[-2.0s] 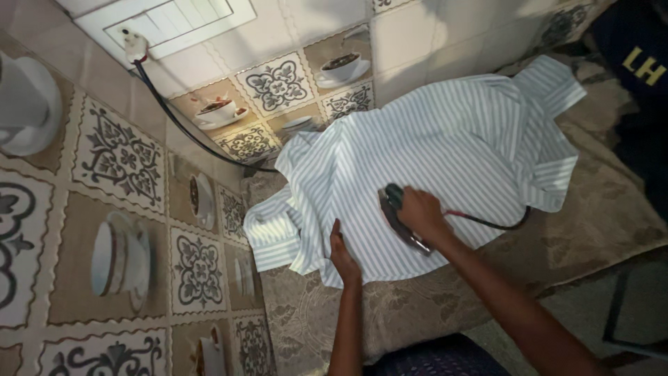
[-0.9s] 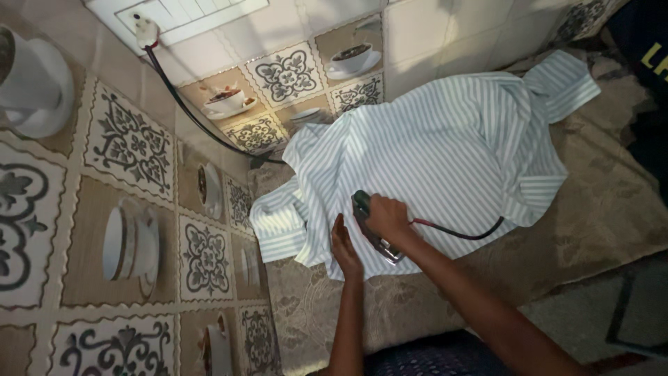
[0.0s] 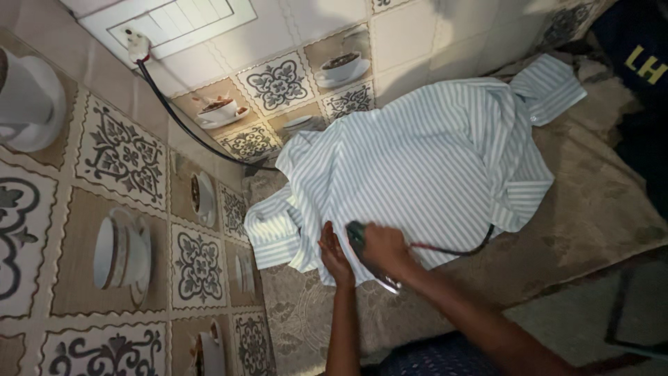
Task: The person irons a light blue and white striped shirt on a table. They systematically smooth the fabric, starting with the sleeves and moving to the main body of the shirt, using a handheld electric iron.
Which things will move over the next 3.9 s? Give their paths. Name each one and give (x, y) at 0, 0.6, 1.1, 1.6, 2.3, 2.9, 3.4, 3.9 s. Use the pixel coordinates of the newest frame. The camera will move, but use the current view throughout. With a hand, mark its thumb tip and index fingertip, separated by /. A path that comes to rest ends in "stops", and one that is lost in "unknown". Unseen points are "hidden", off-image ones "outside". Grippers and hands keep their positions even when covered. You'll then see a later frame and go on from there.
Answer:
green-handled electric iron: (372, 256) (431, 248) (477, 226) (505, 189) (503, 206) (502, 200) (474, 181) (400, 235)
left hand: (317, 244)/(327, 225) (335, 238)/(334, 223) (345, 235)/(342, 222) (351, 232)/(346, 220) (355, 233)/(349, 220) (355, 233)/(350, 221) (352, 235)/(347, 222) (343, 238)/(339, 223)
right hand: (363, 246)/(371, 239) (422, 234)/(434, 234) (480, 216)/(491, 213) (508, 181)/(516, 173) (511, 199)/(518, 195) (509, 192)/(513, 183) (475, 172)/(480, 164) (386, 232)/(393, 224)

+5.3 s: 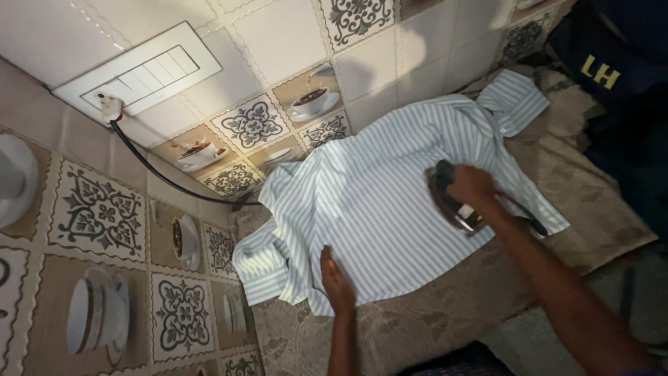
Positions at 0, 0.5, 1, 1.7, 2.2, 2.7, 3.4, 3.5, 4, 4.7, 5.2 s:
green-handled electric iron: (455, 197) (396, 280) (472, 238) (581, 207) (602, 196) stops
light blue and white striped shirt: (387, 202) (387, 202) (387, 202) (387, 202) (395, 202) (406, 213) (412, 213) (413, 210) (398, 199) (397, 206) (398, 217)
left hand: (330, 260)/(327, 247) (324, 263)/(324, 247) (330, 261)/(328, 247) (368, 280)/(354, 259) (374, 303)/(367, 291) (348, 311)/(349, 318) (308, 210)/(262, 198) (308, 208)/(267, 199) (268, 209)/(249, 201) (308, 256)/(296, 246) (342, 264)/(329, 248)
right hand: (452, 189)/(458, 179) (382, 276)/(387, 268) (468, 233)/(471, 219) (603, 197)/(582, 184) (497, 205)/(491, 198) (521, 235)/(520, 232) (445, 124)/(457, 97) (439, 120)/(455, 87) (443, 105)/(454, 74) (493, 156)/(494, 155) (581, 182)/(583, 178)

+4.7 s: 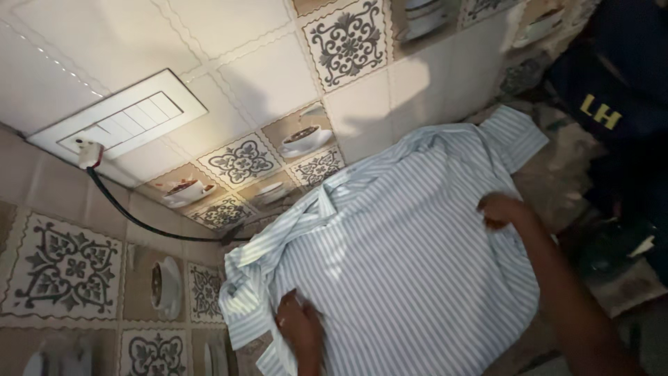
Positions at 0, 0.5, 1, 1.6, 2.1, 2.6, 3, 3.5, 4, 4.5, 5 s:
green-handled electric iron: (613, 249) (613, 249) (610, 253) (511, 266) (476, 271) (485, 276) (481, 241) (465, 272) (450, 249) (425, 242) (423, 308)
light blue and white striped shirt: (395, 253) (396, 263) (392, 271) (392, 271) (392, 271) (392, 271) (392, 271) (392, 271) (392, 271) (393, 273) (394, 278)
left hand: (301, 305)/(289, 293) (338, 312)/(325, 294) (528, 337)/(515, 301) (506, 345)/(501, 338) (349, 304)/(327, 289) (345, 301)/(321, 287) (345, 301)/(321, 288) (324, 303)/(310, 289) (301, 345)/(293, 332) (291, 328)/(253, 337) (285, 360)/(262, 372)
right hand: (494, 197)/(496, 196) (587, 229)/(590, 224) (641, 258)/(618, 241) (510, 257)/(525, 255) (466, 247)/(480, 248) (481, 246)/(494, 246) (477, 220)/(487, 224) (459, 248)/(472, 243) (443, 225)/(452, 222) (417, 219)/(428, 216) (416, 283)/(428, 278)

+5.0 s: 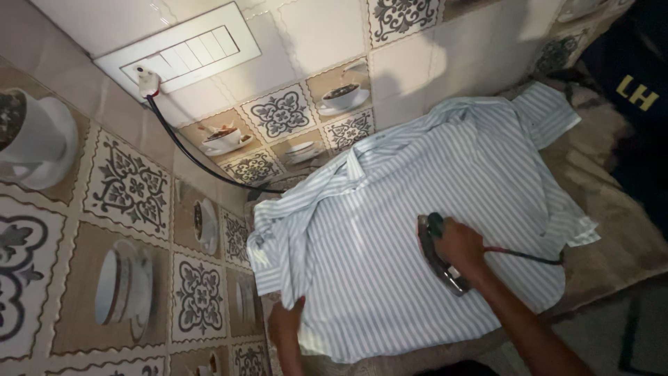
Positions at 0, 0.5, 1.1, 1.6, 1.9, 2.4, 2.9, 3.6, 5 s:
green-handled electric iron: (443, 253) (423, 209) (409, 218) (405, 250) (390, 231) (381, 252) (351, 217) (338, 243) (472, 205)
left hand: (303, 298)/(280, 308) (341, 240)/(332, 233) (341, 192)/(326, 181) (339, 238)/(326, 225) (325, 244)/(320, 230) (316, 244)/(313, 233) (313, 247)/(309, 234) (307, 251)/(302, 236) (329, 240)/(316, 229)
right hand: (435, 235)/(446, 231) (417, 190)/(426, 188) (401, 201)/(411, 200) (398, 233)/(404, 230) (382, 214)/(389, 211) (367, 239)/(376, 232) (345, 201)/(349, 199) (326, 228)/(335, 225) (468, 188)/(478, 185)

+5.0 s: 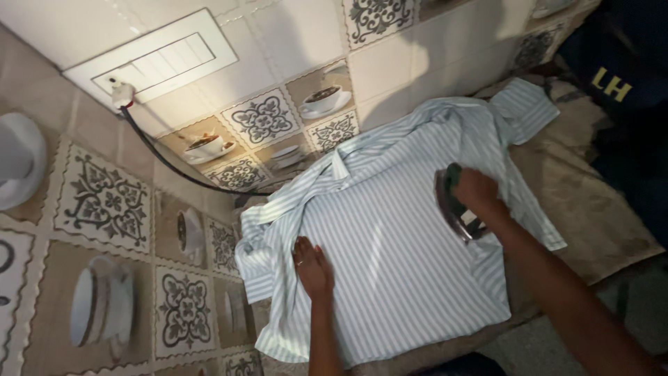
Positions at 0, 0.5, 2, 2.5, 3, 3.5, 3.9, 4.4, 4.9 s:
green-handled electric iron: (459, 204) (459, 258) outside (604, 146) (557, 204) (594, 222) (586, 214) stops
light blue and white striped shirt: (388, 230) (388, 230) (394, 199) (382, 211) (389, 215) (389, 215) (384, 234) (423, 269) (431, 281)
left hand: (317, 247)/(304, 237) (325, 231)/(317, 224) (416, 219)/(436, 200) (493, 250)/(496, 247) (512, 168)/(512, 162) (328, 239)/(323, 232) (323, 290)/(287, 288) (269, 349)/(256, 325) (377, 274)/(368, 258)
right hand: (454, 187)/(464, 184) (457, 257)/(452, 239) outside (620, 154)/(642, 148) (577, 216)/(591, 207) (587, 235)/(612, 232) (464, 252)/(478, 223) (564, 270)/(548, 263) (486, 228)/(488, 232)

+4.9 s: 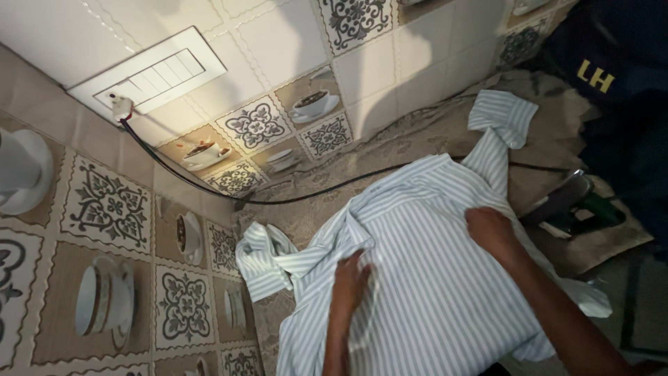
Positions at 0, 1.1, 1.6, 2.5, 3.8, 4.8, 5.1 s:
green-handled electric iron: (572, 209) (572, 209) (568, 204) (446, 243) (443, 191) (437, 186) (431, 164)
light blue and white striped shirt: (417, 274) (405, 245) (410, 248) (410, 260) (406, 246) (399, 225) (399, 226)
left hand: (367, 268)/(358, 252) (424, 240)/(423, 221) (477, 247)/(475, 225) (379, 219)/(366, 203) (379, 180)/(368, 177) (398, 139)/(393, 127) (395, 141)/(385, 129)
right hand: (473, 222)/(475, 227) (574, 211)/(585, 218) (572, 213)/(587, 213) (439, 223)/(453, 224) (442, 168)/(451, 171) (435, 163)/(445, 164) (428, 143)/(441, 142)

